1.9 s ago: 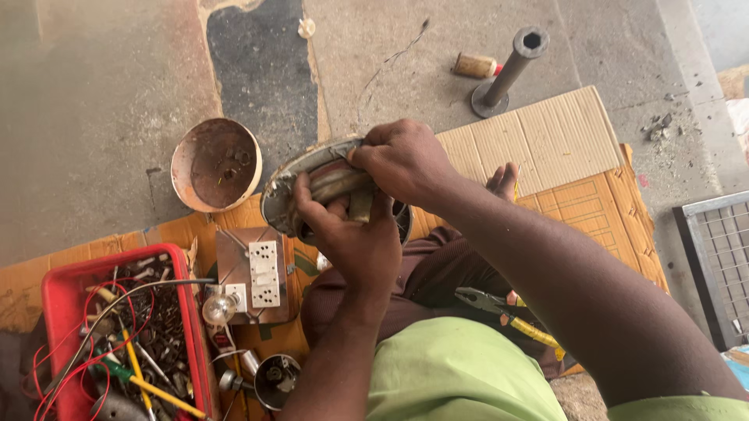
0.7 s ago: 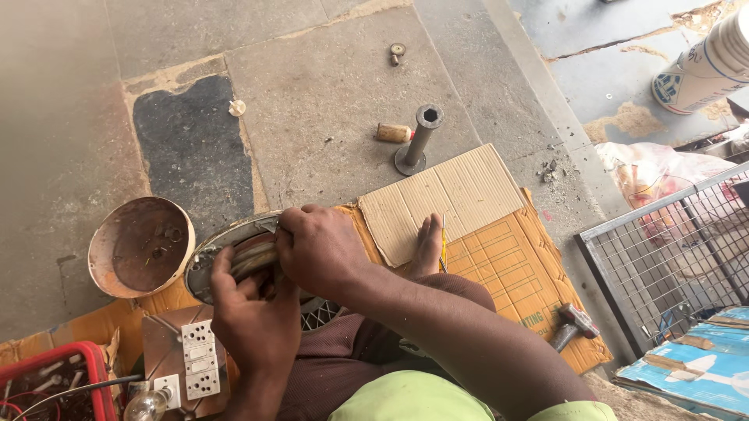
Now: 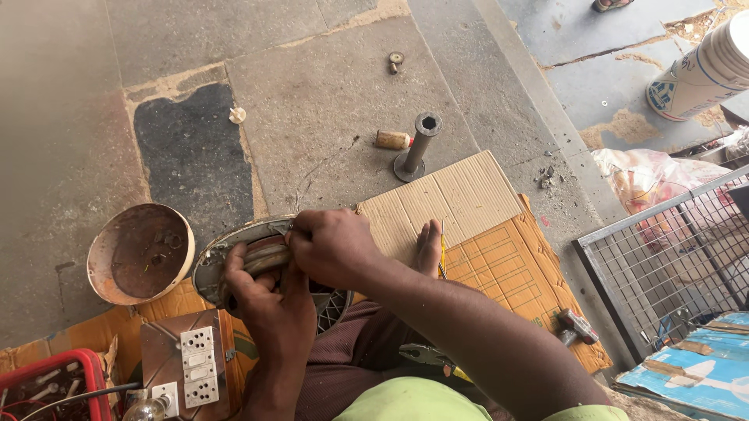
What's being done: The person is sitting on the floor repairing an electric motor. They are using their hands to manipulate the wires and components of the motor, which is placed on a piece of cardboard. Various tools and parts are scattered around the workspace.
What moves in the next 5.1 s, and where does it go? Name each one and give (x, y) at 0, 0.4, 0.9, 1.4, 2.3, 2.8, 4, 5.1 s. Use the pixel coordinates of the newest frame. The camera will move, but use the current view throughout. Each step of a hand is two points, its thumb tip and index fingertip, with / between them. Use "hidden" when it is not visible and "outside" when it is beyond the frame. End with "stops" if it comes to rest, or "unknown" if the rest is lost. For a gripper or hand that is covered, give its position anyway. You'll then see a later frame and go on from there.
round metal motor housing: (260, 260) (262, 262) (285, 284) (289, 279) (292, 263) (289, 266) (289, 267) (297, 259)
left hand: (298, 260)/(246, 245) (299, 259)/(247, 243) (304, 268)/(269, 247) (308, 284)/(272, 239) (315, 247)/(267, 225) (313, 255)/(285, 230) (313, 258)/(284, 231) (309, 270)/(303, 210)
right hand: (290, 235)/(297, 237) (287, 231)/(300, 236) (297, 246)/(305, 240) (312, 237)/(313, 229) (320, 225)/(309, 215) (330, 234)/(316, 222) (339, 238)/(320, 230) (344, 230)/(322, 222)

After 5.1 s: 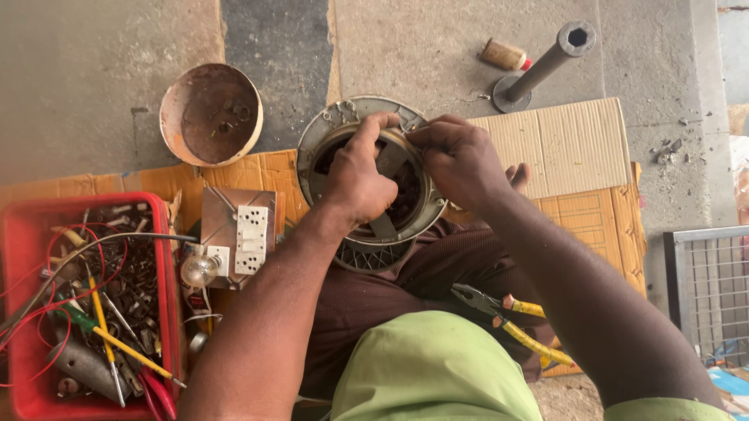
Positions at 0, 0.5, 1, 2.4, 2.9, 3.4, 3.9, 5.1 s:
round metal motor housing: (372, 171) (369, 170) (373, 179) (340, 198) (333, 206) (336, 213) (339, 200) (340, 208)
thin twisted metal wire: hidden hidden hidden (323, 99) (321, 112) (322, 107) (343, 95) (351, 113)
left hand: (383, 185)/(392, 116) (391, 182)/(392, 125) (387, 189)/(372, 120) (349, 232)/(326, 201) (340, 245)/(330, 218) (337, 247)/(319, 221) (331, 239)/(307, 210) (316, 251)/(302, 233)
right hand: (432, 151)/(409, 136) (429, 152)/(410, 139) (431, 157)/(413, 144) (384, 210)/(387, 212) (384, 219)/(387, 225) (385, 229)/(384, 233) (382, 228)/(381, 225) (377, 253)/(397, 259)

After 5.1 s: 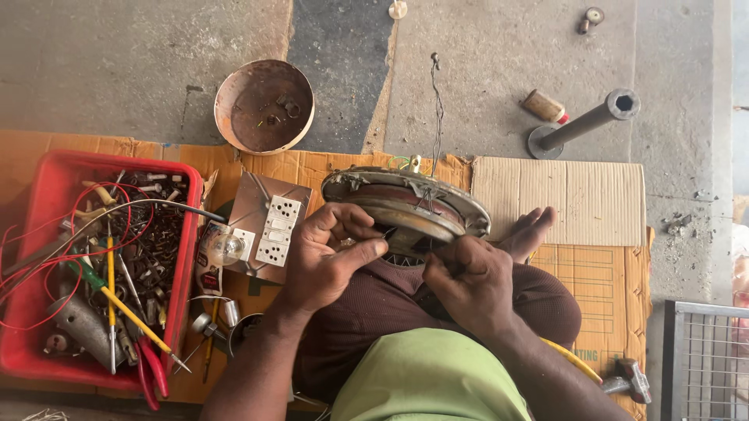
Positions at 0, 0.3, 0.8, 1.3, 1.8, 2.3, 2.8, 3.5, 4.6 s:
round metal motor housing: (406, 208) (409, 213) (400, 214) (400, 212) (398, 213) (395, 211) (393, 212) (393, 215) (393, 222)
thin twisted metal wire: (439, 123) (461, 129) (442, 116) (447, 113) (443, 111) (455, 102) (446, 100) (445, 96) (428, 107)
left hand: (378, 244)/(367, 224) (380, 245)/(376, 218) (376, 248)/(370, 221) (380, 250)/(375, 226) (374, 247)/(367, 223) (370, 247)/(362, 227) (377, 245)/(381, 247) (362, 235)/(398, 239) (377, 254)/(402, 243)
right hand: (430, 257)/(449, 266) (456, 271)/(450, 270) (454, 153)/(435, 159) (447, 152)/(440, 161) (440, 151)/(427, 149) (440, 154)/(430, 135) (432, 155)/(424, 141) (430, 156)/(422, 145) (430, 169)/(421, 173)

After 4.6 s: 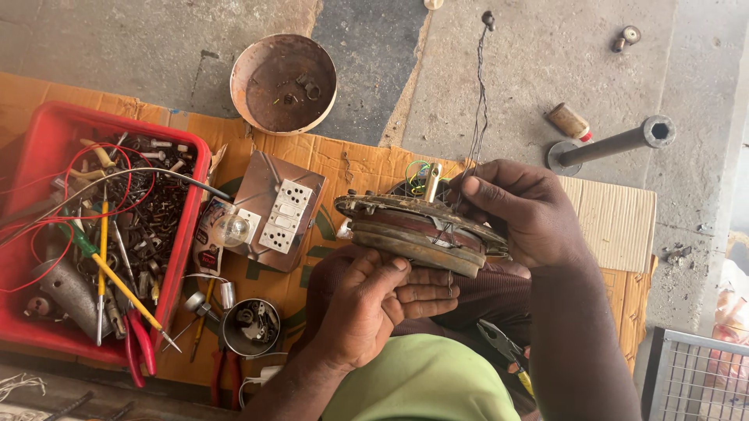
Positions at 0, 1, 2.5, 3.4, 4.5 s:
round metal motor housing: (421, 232) (423, 234) (409, 231) (405, 244) (413, 244)
thin twisted metal wire: (481, 117) (504, 116) (468, 133) (442, 137) (486, 119)
left hand: (400, 262)/(427, 254) (406, 266)/(435, 257) (411, 283)/(407, 278) (418, 297)/(407, 265) (426, 294)/(412, 257)
right hand: (472, 183)/(458, 185) (472, 201)/(468, 200) (440, 233)/(435, 208) (437, 198)/(440, 196) (465, 206)/(454, 176)

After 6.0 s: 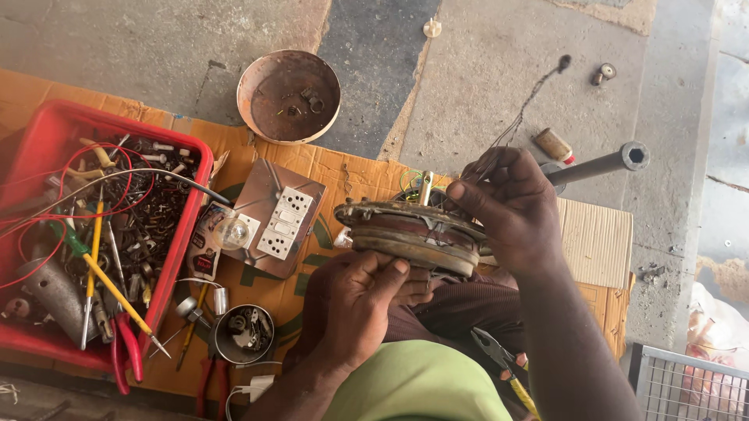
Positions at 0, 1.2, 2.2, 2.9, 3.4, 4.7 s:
round metal motor housing: (414, 234) (423, 234) (440, 261) (449, 270) (459, 281) (465, 270)
thin twisted metal wire: (515, 123) hidden (470, 289) (479, 304) (468, 298) (444, 293)
left hand: (399, 264)/(410, 270) (389, 251)/(396, 248) (428, 269)/(423, 265) (446, 278)/(444, 276) (470, 271)/(461, 275) (439, 272)/(437, 271)
right hand: (459, 190)/(479, 171) (492, 219)/(507, 224) (511, 314)/(497, 294) (528, 311)/(508, 303) (509, 329)/(493, 317) (512, 349)/(486, 327)

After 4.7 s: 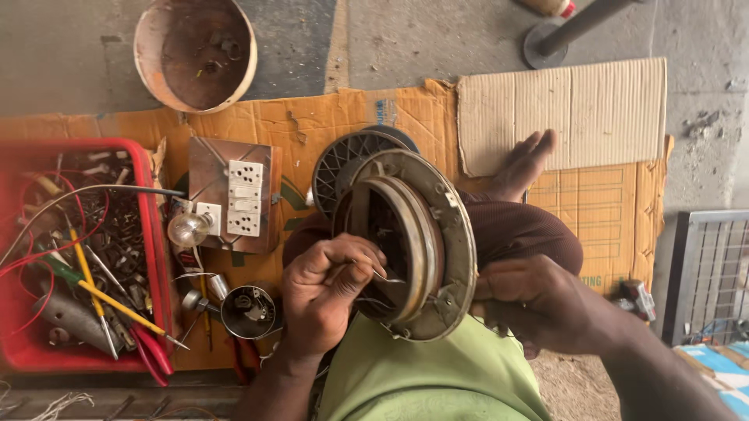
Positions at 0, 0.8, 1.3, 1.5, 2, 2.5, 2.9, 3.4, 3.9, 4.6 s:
round metal motor housing: (410, 243) (396, 242) (392, 246) (391, 244) (396, 243) (403, 249) (409, 248) stops
thin twisted metal wire: (389, 280) (361, 262) (345, 253) (341, 256) (351, 269) (346, 248) (354, 259) (348, 247) stops
left hand: (365, 268)/(366, 265) (342, 271)/(341, 252) (374, 294)/(350, 260) (376, 287)/(356, 277) (359, 276)/(343, 269) (361, 262)/(353, 248) (372, 271)/(366, 257) (352, 243)/(348, 228) (384, 271)/(369, 260) (360, 266)/(340, 255)
right hand: (485, 312)/(453, 293) (474, 320)/(466, 303) (455, 314)/(444, 294) (451, 313)/(442, 299) (469, 308)/(457, 294) (456, 312)/(447, 297) (470, 315)/(454, 303) (470, 309)/(452, 297) (456, 325)/(435, 313) (466, 312)/(444, 302)

